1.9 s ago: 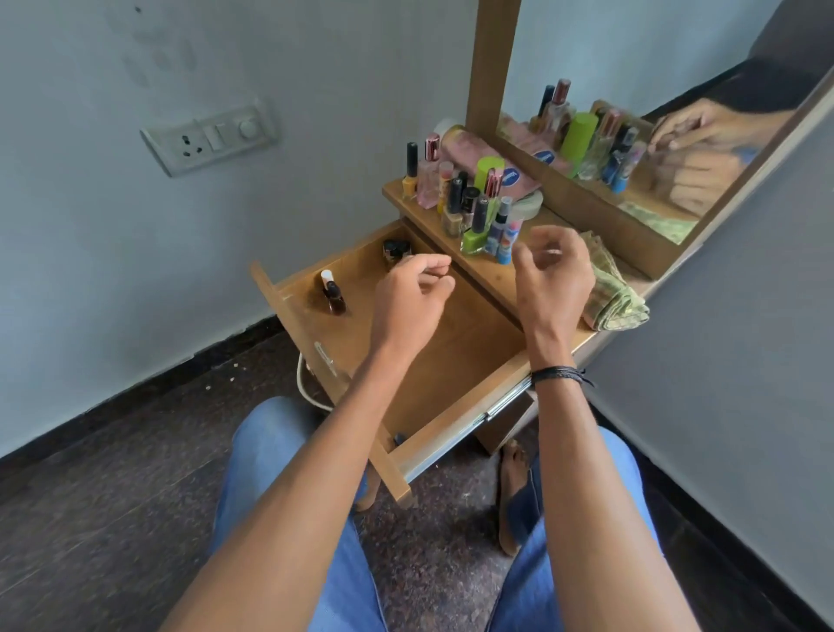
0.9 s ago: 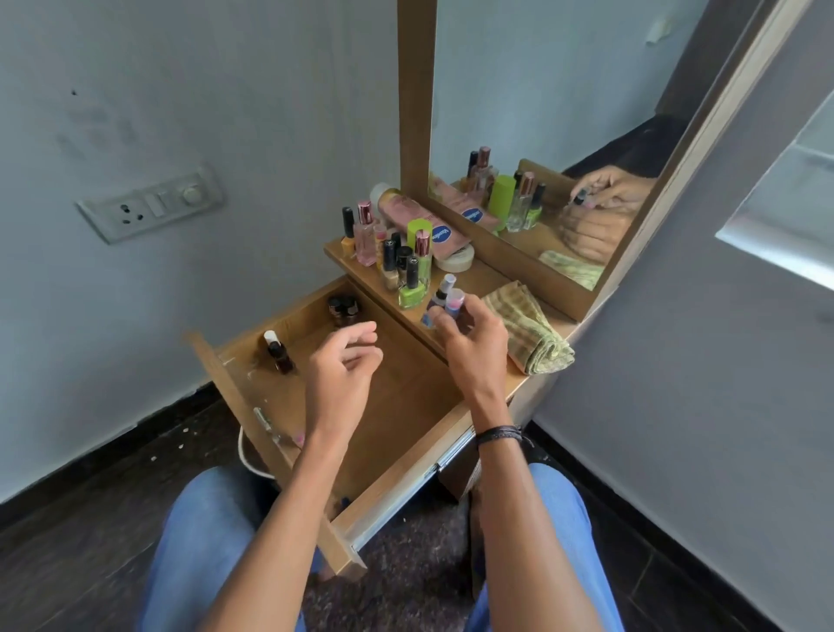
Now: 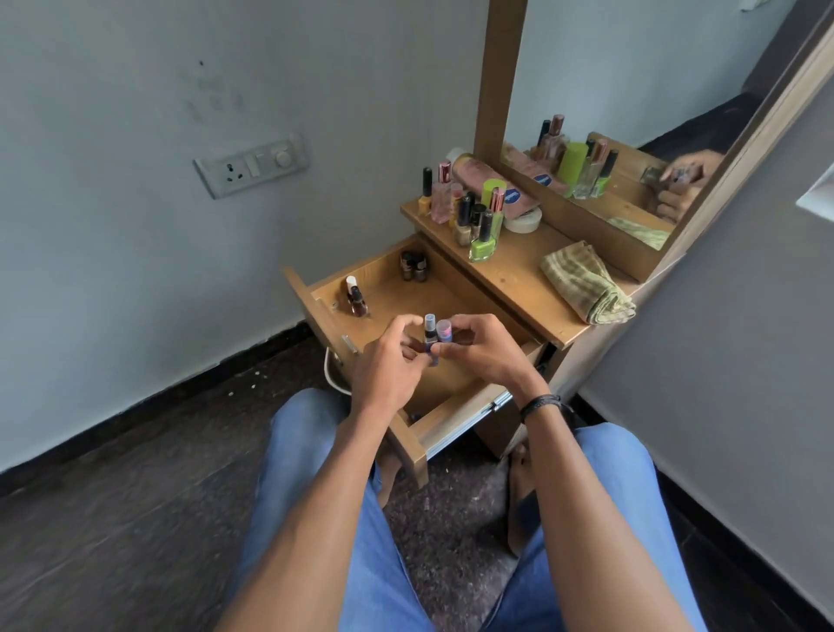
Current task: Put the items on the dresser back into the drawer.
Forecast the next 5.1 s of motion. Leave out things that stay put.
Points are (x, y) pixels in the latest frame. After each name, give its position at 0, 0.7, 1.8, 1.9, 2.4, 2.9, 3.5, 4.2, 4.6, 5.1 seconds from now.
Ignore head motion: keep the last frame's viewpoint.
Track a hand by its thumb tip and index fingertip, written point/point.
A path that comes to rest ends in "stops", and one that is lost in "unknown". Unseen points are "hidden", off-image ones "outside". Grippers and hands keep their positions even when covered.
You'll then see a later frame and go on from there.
blue lip balm with purple-pink cap: (444, 334) (425, 391) (435, 388) (434, 388) (433, 388) (423, 352) (393, 381) (389, 377) stops
dark nail polish with grey cap: (430, 334) (416, 400) hidden hidden (424, 410) stops
left hand: (439, 358)/(424, 324) (389, 359)/(408, 351) (431, 403)/(425, 391) (430, 407)/(424, 395) (413, 388)/(425, 401) (362, 347)/(378, 338) (378, 360)/(383, 350) (372, 358)/(385, 353) (370, 354)/(383, 350) (369, 352)/(382, 344)
right hand: (430, 349)/(431, 345) (429, 401)/(428, 398) (445, 396)/(430, 403) (445, 396)/(433, 402) (449, 396)/(444, 402) (413, 370)/(411, 366) (403, 388)/(393, 373) stops

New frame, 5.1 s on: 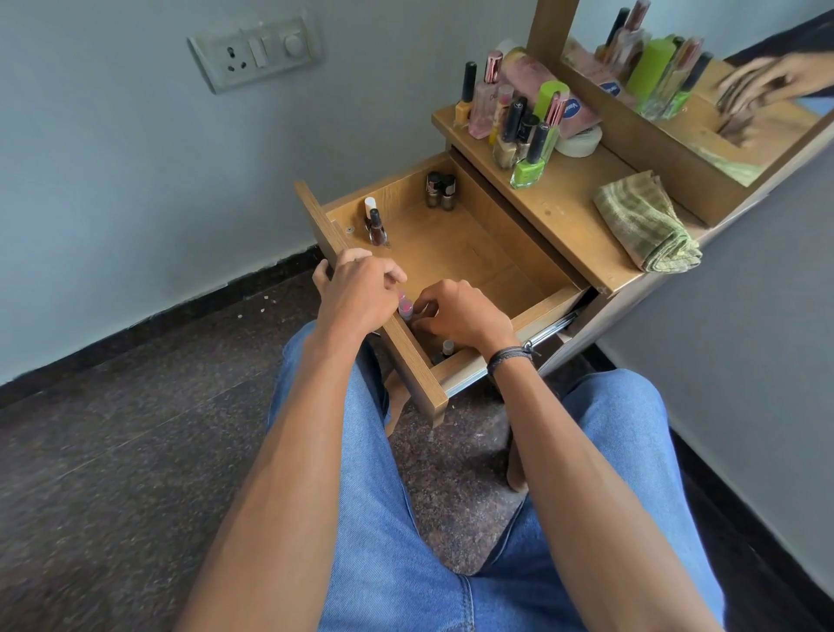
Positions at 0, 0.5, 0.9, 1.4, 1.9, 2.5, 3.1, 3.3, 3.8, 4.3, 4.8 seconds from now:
green nail polish with black cap: (529, 166) (529, 166) (529, 166) (529, 166) (529, 166) (529, 166) (529, 166) (529, 166) (532, 158) (524, 164) (404, 209)
left hand: (390, 283)/(405, 275) (395, 285)/(408, 283) (392, 286)/(407, 283) (392, 283)/(404, 278) (395, 284)/(413, 271) (383, 279)/(405, 276) (429, 260)/(448, 253) (473, 216)/(483, 196) (535, 174)/(521, 156) (522, 181)/(511, 170) (415, 218)/(401, 213)
right hand: (418, 322)/(415, 311) (412, 321)/(409, 307) (414, 322)/(411, 306) (418, 327)/(414, 316) (451, 306)/(432, 302) (423, 319)/(417, 321) (474, 245)/(469, 244) (530, 204)/(526, 194) (572, 149)/(575, 126) (544, 140)/(561, 117) (539, 145)/(557, 138)

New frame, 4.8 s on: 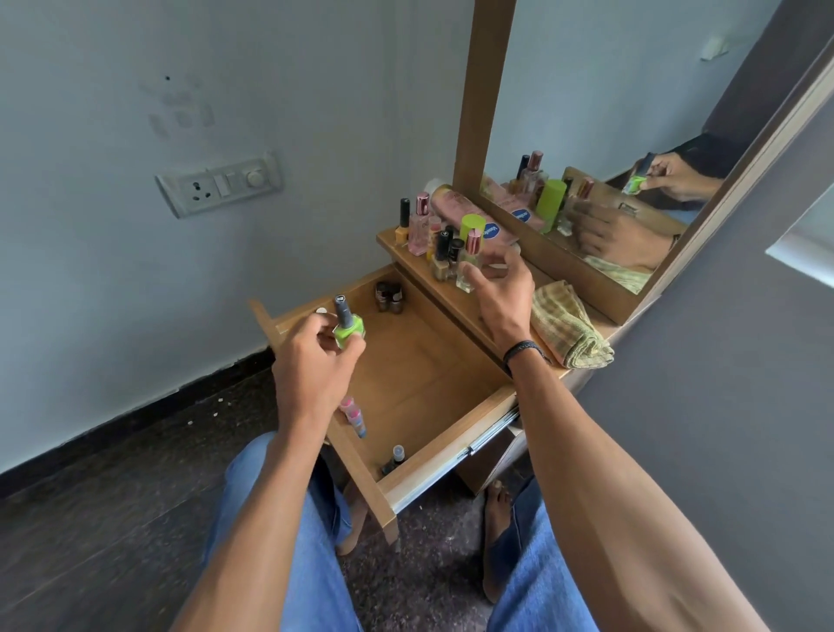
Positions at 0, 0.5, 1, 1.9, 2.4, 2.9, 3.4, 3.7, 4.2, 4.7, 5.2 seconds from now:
green nail polish with black cap: (347, 326) (284, 335) (308, 336) (337, 354) (339, 358) (342, 364) stops
slim clear perfume bottle with metallic pink cap: (469, 261) (428, 297) (384, 372) (388, 441) (381, 448) stops
left hand: (357, 334)/(344, 330) (299, 340)/(286, 341) (321, 345)/(310, 339) (342, 359)/(331, 356) (340, 363)/(329, 353) (341, 372)/(334, 368) (343, 369)/(334, 365) (345, 368)/(334, 364) (343, 366)/(333, 359) (342, 369)/(332, 364) (351, 361)/(344, 362)
right hand: (465, 264)/(480, 257) (428, 306)/(440, 293) (386, 382)/(394, 365) (408, 443)/(385, 431) (416, 438)/(379, 441) (417, 440)/(379, 440) (413, 442)/(382, 443) (411, 443)/(378, 442) (413, 442)/(378, 438) (418, 436)/(381, 431) (357, 358)/(362, 340)

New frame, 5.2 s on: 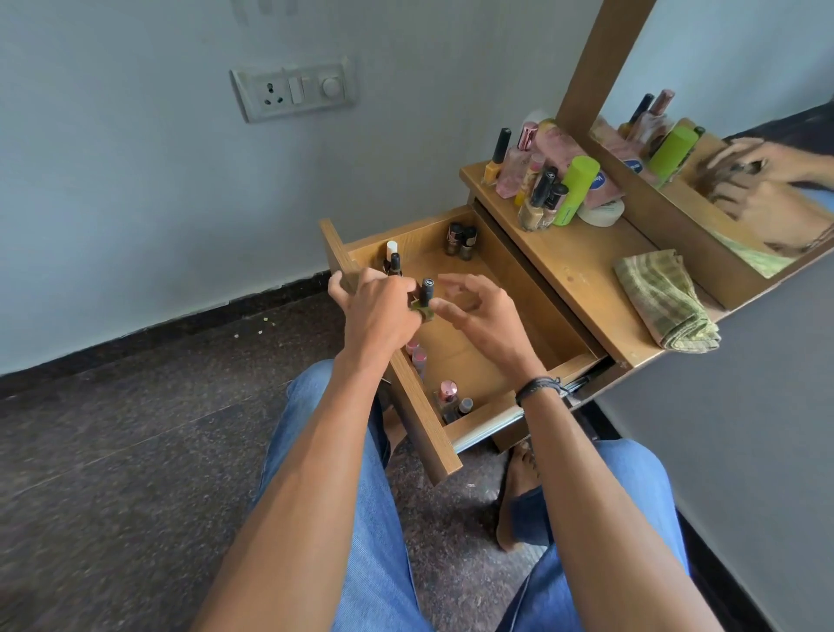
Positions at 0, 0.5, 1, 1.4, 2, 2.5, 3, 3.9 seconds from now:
green nail polish with black cap: (424, 302) (412, 303) (386, 293) (390, 291) (372, 268) stops
left hand: (424, 302)/(415, 302) (362, 271)/(382, 258) (344, 273)/(351, 244) (345, 274)/(354, 248) (349, 270)/(355, 249) stops
right hand: (433, 301)/(438, 282) (412, 296)/(423, 299) (389, 297)/(399, 282) (396, 315)/(387, 311) (405, 309)/(375, 286) (399, 308)/(371, 284) (414, 300)/(412, 263) (384, 282)/(399, 264)

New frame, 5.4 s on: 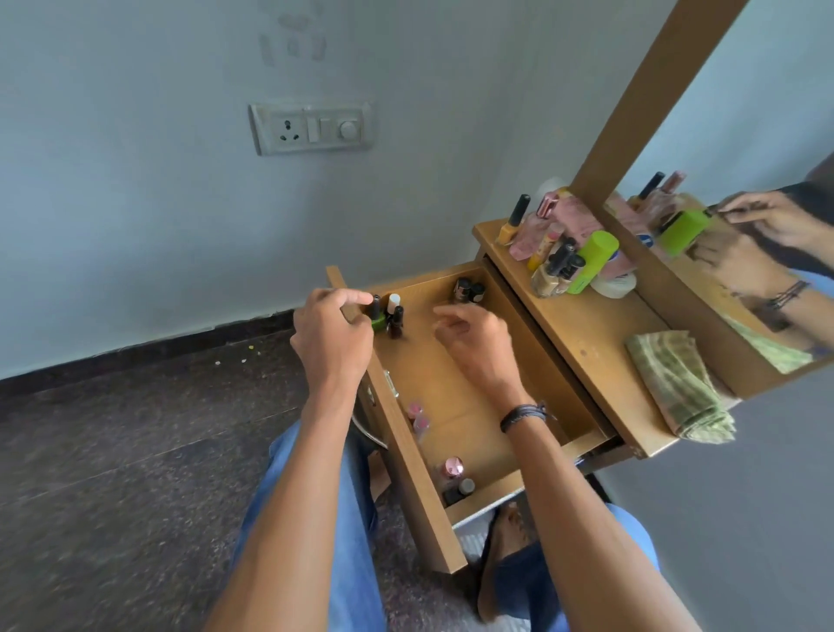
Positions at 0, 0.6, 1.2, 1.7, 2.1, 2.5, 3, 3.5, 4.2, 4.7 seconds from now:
beige nail polish with tall black cap: (549, 274) (549, 274) (549, 274) (549, 274) (551, 270) (542, 276) (429, 307) (418, 355) (406, 360) (396, 353)
small brown nail polish with black cap: (566, 276) (566, 276) (566, 276) (579, 284) (584, 295) (585, 297) (543, 320) (490, 403) (485, 402) (482, 400)
left hand: (355, 321)/(374, 299) (455, 349)/(478, 342) (462, 351)/(475, 344) (503, 324)/(506, 281) (555, 300)/(535, 263) (552, 293)/(533, 270) (437, 328)/(423, 308) (420, 369)/(421, 351) (399, 350)/(413, 355) (398, 343)/(403, 340)
right hand: (442, 328)/(437, 317) (575, 288)/(600, 282) (542, 275)/(578, 252) (568, 288)/(587, 273) (591, 292)/(602, 284) (602, 291)/(610, 290) (556, 318)/(559, 304) (484, 403)/(491, 388) (476, 408)/(479, 389) (474, 406)/(477, 390)

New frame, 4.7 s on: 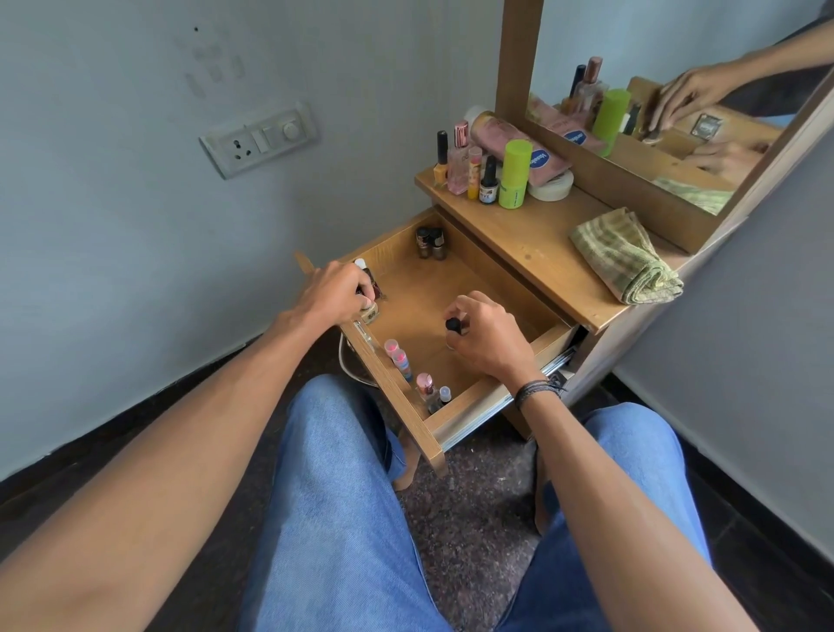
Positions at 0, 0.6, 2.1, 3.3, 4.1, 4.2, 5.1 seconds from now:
beige nail polish with tall black cap: (367, 308) (359, 292) hidden hidden hidden hidden hidden
small brown nail polish with black cap: (453, 327) (453, 327) (453, 300) (441, 251) (442, 245) stops
left hand: (367, 298)/(372, 295) (349, 289)/(357, 276) (359, 288)/(368, 268) (356, 279)/(370, 271) stops
right hand: (446, 333)/(446, 319) (446, 333)/(446, 319) (448, 312)/(456, 299) (440, 293)/(448, 265) (433, 285)/(446, 259) (432, 282)/(445, 257) (428, 283)/(433, 263)

